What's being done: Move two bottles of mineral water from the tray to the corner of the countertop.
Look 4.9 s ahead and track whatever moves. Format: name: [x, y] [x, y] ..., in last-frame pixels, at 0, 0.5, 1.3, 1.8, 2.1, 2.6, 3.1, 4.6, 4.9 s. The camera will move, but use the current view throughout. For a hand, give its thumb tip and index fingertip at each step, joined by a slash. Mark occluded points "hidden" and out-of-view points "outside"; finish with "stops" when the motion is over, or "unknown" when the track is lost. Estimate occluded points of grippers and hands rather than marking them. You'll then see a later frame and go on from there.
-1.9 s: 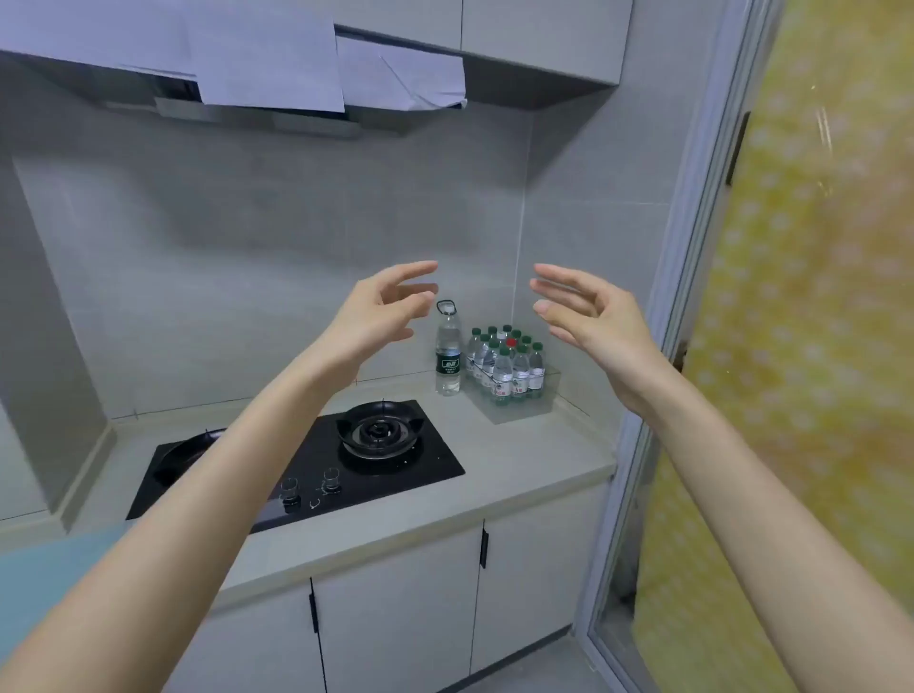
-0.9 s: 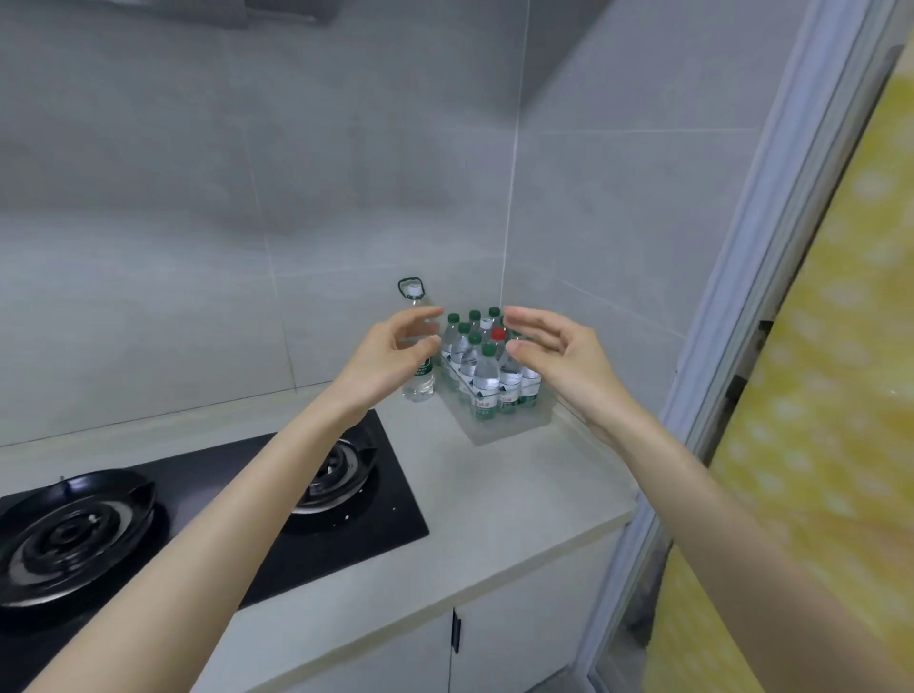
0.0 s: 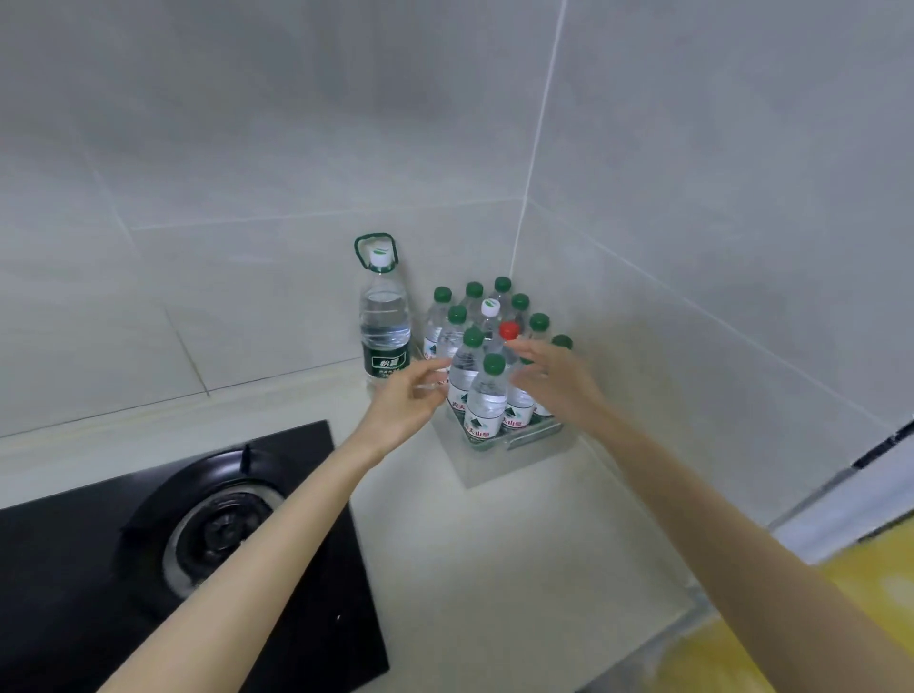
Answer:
small green-capped water bottle: [486, 400] [484, 402] [492, 320] [453, 353] [446, 363] [434, 365] [405, 347] hidden hidden
small green-capped water bottle: [520, 402] [520, 402] [520, 402] [520, 402] [519, 392] [524, 378] [515, 309] hidden hidden
left hand: [445, 387]/[451, 361] [433, 395]/[437, 372] [518, 360]/[479, 311] [492, 380]/[454, 336] [491, 388]/[447, 347] [483, 389]/[437, 356] [463, 370]/[403, 325] unknown
right hand: [514, 375]/[505, 341] [481, 381]/[482, 362] [512, 246]/[510, 211] [515, 314]/[512, 294] [517, 374]/[525, 358] [520, 348]/[525, 321] [516, 241]/[517, 202] unknown

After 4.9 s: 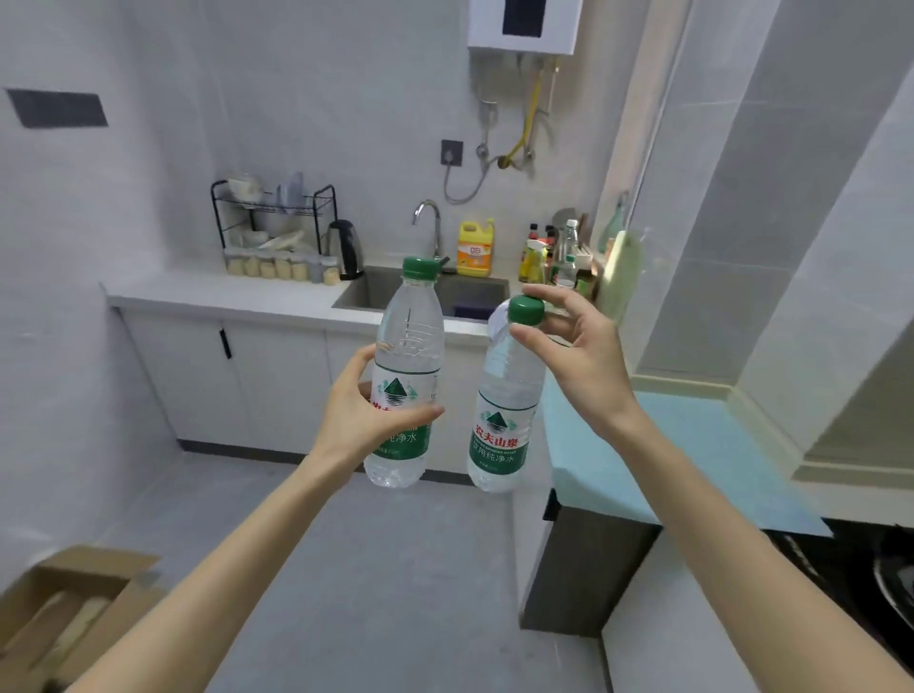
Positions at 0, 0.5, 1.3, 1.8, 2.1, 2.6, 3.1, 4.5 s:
small green-capped water bottle: [406, 374] [267, 271] [160, 207] [153, 201] [156, 200] [156, 220] [159, 236] [150, 224]
small green-capped water bottle: [507, 397] [339, 288] [218, 229] [206, 218] [203, 214] [194, 224] [185, 232] [187, 234]
left hand: [439, 413]/[397, 347] [299, 296]/[253, 261] [187, 226]/[151, 206] [175, 214]/[144, 202] [175, 211]/[146, 202] [173, 227]/[148, 220] [174, 239]/[154, 236] [154, 221]/[154, 213]
right hand: [515, 330]/[524, 290] [327, 236]/[326, 211] [203, 188]/[200, 172] [193, 185]/[191, 173] [190, 186]/[187, 174] [183, 203]/[177, 193] [179, 215]/[173, 208] [181, 215]/[176, 209]

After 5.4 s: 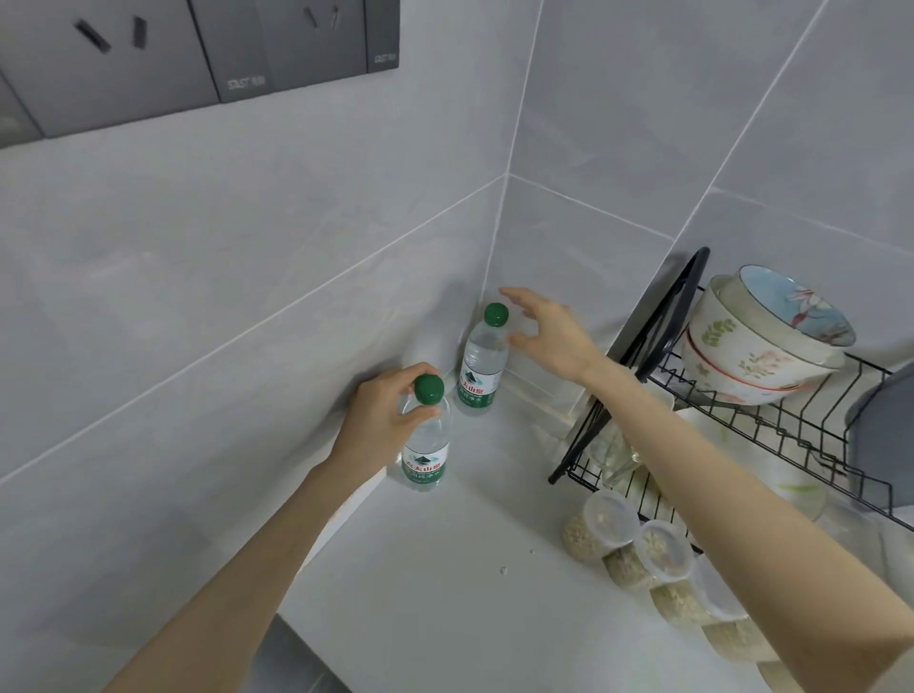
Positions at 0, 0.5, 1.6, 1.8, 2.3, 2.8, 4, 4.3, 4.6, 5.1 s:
small green-capped water bottle: [426, 434] [464, 388] [475, 413] [475, 413] [475, 413] [475, 413] hidden hidden hidden hidden
left hand: [438, 409]/[438, 389] [473, 362]/[464, 349] [542, 397]/[552, 350] [611, 488]/[615, 426] outside/[911, 666] outside unknown
right hand: [510, 337]/[503, 290] [543, 364]/[532, 322] [691, 434]/[685, 372] [818, 545]/[817, 471] outside unknown

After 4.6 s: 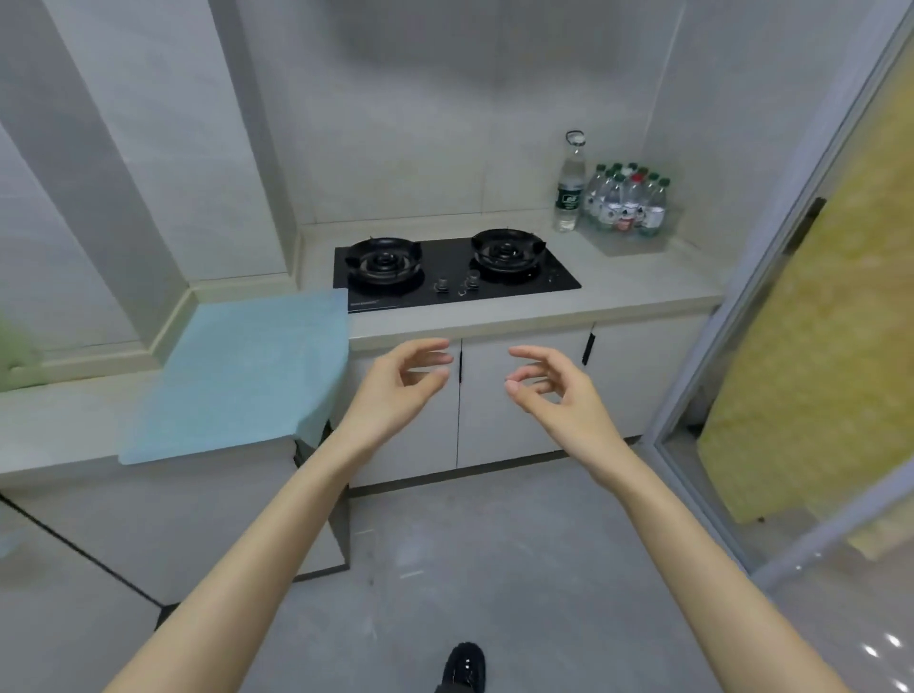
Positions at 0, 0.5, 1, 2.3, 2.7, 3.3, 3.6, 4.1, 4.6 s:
small green-capped water bottle: [611, 203] [611, 203] [611, 203] [611, 203] [613, 202] [621, 182] [635, 146] [651, 147] [628, 163]
left hand: [444, 368]/[453, 341] [561, 235]/[568, 218] [639, 203]/[644, 190] [618, 167]/[620, 159] [604, 171]/[603, 165] [613, 173]/[606, 165] [640, 159]/[624, 138] [659, 157]/[648, 132] [645, 160]/[627, 143]
right hand: [508, 383]/[507, 352] [608, 242]/[611, 221] [676, 205]/[678, 187] [635, 171]/[635, 163] [616, 183]/[616, 173] [622, 163]/[623, 151] [646, 115]/[647, 100] [663, 109]/[665, 95] [666, 181]/[668, 170]

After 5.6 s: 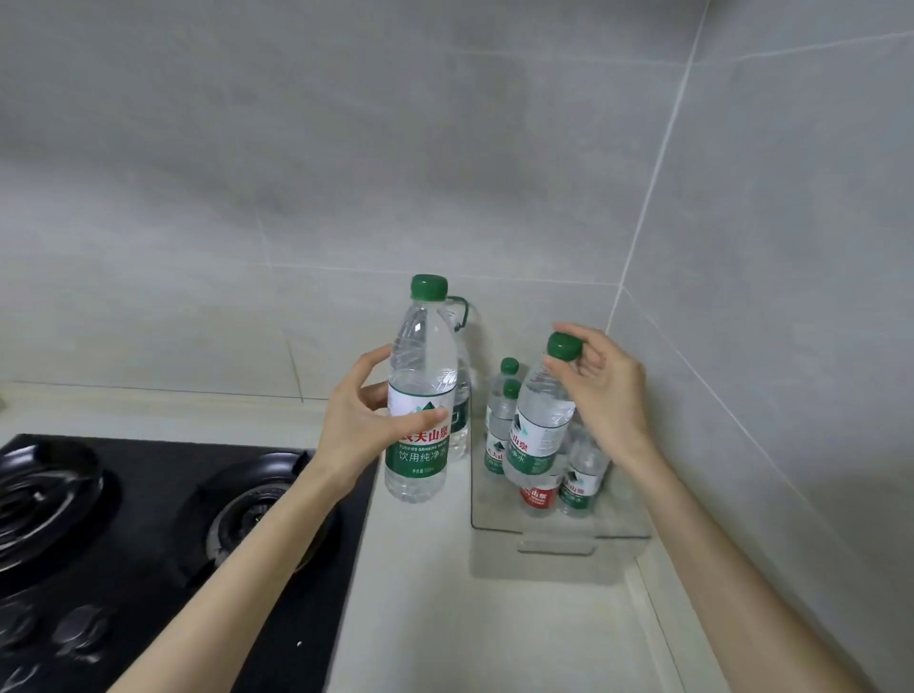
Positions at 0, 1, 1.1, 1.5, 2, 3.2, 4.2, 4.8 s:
small green-capped water bottle: [543, 412] outside hidden hidden hidden hidden hidden hidden
right hand: [543, 364]/[553, 326] outside unknown

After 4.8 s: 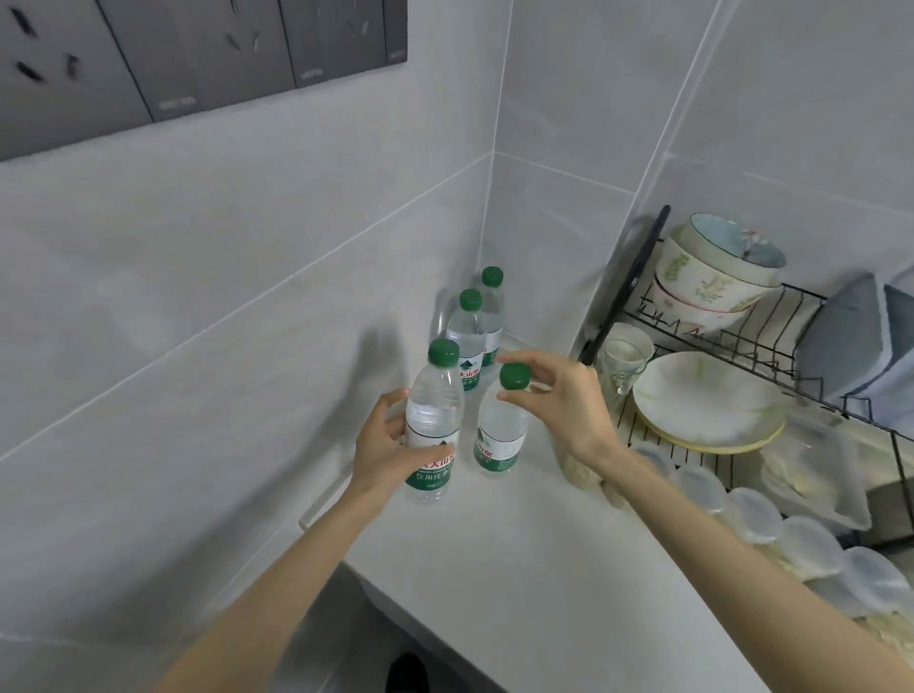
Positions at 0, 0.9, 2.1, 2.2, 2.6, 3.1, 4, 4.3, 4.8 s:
small green-capped water bottle: [433, 420] [438, 394] [434, 390] [434, 390] [436, 391] [474, 375] [514, 351] [515, 358] [515, 358]
small green-capped water bottle: [503, 420] [492, 398] [514, 336] [514, 336] [513, 335] [525, 331] stops
left hand: [453, 456]/[417, 398] [452, 427]/[435, 387] [451, 365]/[458, 344] [451, 365]/[457, 344] [452, 377]/[456, 342] [485, 355]/[486, 334] [517, 333]/[519, 310] [522, 299]/[523, 271] [587, 386]/[598, 354]
right hand: [499, 396]/[500, 360] [501, 377]/[488, 345] [526, 303]/[525, 287] [522, 302]/[524, 283] [522, 305]/[525, 275] [604, 296]/[593, 262] [605, 301]/[600, 251] [623, 317]/[623, 264] [708, 412]/[715, 359]

